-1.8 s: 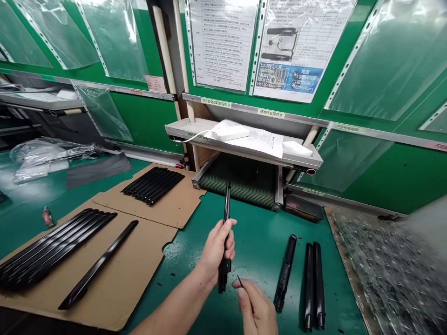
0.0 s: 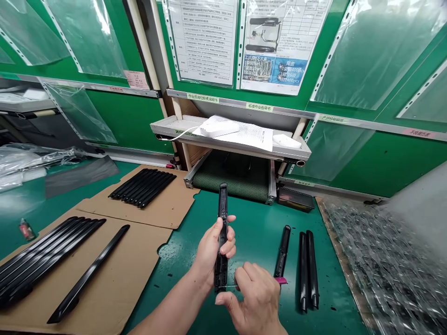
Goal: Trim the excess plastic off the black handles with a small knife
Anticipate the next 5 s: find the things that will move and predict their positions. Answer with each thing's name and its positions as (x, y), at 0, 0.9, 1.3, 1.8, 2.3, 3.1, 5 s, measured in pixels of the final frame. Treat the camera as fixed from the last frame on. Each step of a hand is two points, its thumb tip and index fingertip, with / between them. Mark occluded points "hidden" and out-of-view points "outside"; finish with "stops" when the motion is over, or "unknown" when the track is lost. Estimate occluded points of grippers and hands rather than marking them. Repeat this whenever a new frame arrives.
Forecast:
long black plastic handle: (222, 239) (219, 231) (221, 237) (226, 250) (224, 235) (236, 244) (228, 242)
small pink-handled craft knife: (256, 284) (250, 291) (250, 287) (256, 292) (254, 295) (269, 292) (254, 283)
left hand: (223, 217)/(234, 217) (218, 215)/(227, 233) (223, 218)/(229, 239) (234, 224)/(235, 248) (221, 216)/(236, 216) (236, 225)/(253, 231) (234, 218)/(239, 225)
right hand: (221, 295)/(240, 295) (242, 282)/(233, 283) (237, 284)/(236, 273) (246, 275)/(241, 284) (241, 282)/(240, 308) (243, 282)/(253, 302) (243, 282)/(241, 278)

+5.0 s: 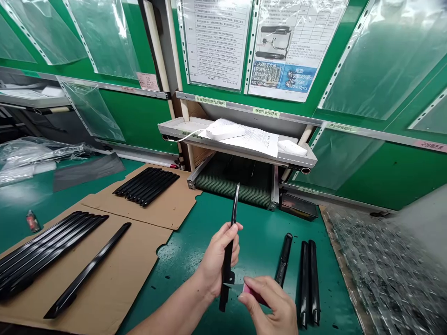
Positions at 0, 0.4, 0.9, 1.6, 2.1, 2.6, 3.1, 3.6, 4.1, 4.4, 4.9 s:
long black plastic handle: (229, 248) (225, 248) (205, 252) (213, 254) (222, 258) (224, 261) (227, 258) (247, 252) (254, 270) (230, 257) (228, 262)
small pink-handled craft knife: (254, 293) (254, 280) (278, 264) (277, 265) (247, 292) (247, 286) (250, 291) (278, 245) (296, 252) (271, 272) (272, 289)
left hand: (237, 224)/(241, 231) (230, 225)/(233, 237) (234, 239)/(231, 245) (238, 240)/(233, 249) (222, 218)/(232, 231) (229, 221)/(235, 237) (232, 220)/(238, 236) (246, 236)/(254, 260) unknown
right hand: (243, 292)/(241, 286) (242, 269)/(241, 279) (272, 249)/(264, 242) (271, 261)/(273, 248) (239, 283)/(236, 295) (221, 285)/(241, 293) (240, 286)/(239, 278) (268, 240)/(268, 231) (280, 243)/(267, 242) (244, 299)/(262, 283) (247, 293)/(266, 293)

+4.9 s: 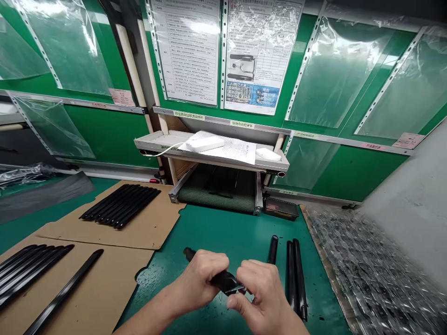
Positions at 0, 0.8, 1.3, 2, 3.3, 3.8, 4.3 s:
long black plastic handle: (213, 274) (224, 278) (210, 261) (200, 255) (215, 250) (214, 253) (214, 257)
small pink-handled craft knife: (253, 290) (251, 275) (224, 321) (227, 314) (244, 264) (266, 239) (255, 257)
left hand: (223, 274)/(212, 280) (232, 282)/(224, 285) (210, 232)/(221, 234) (200, 225)/(210, 227) (212, 234)/(223, 242) unknown
right hand: (229, 298)/(249, 296) (230, 268)/(241, 287) (195, 319)/(207, 316) (210, 316)/(211, 314) (232, 260)/(231, 252) (254, 234)/(256, 225) (255, 252)/(244, 257)

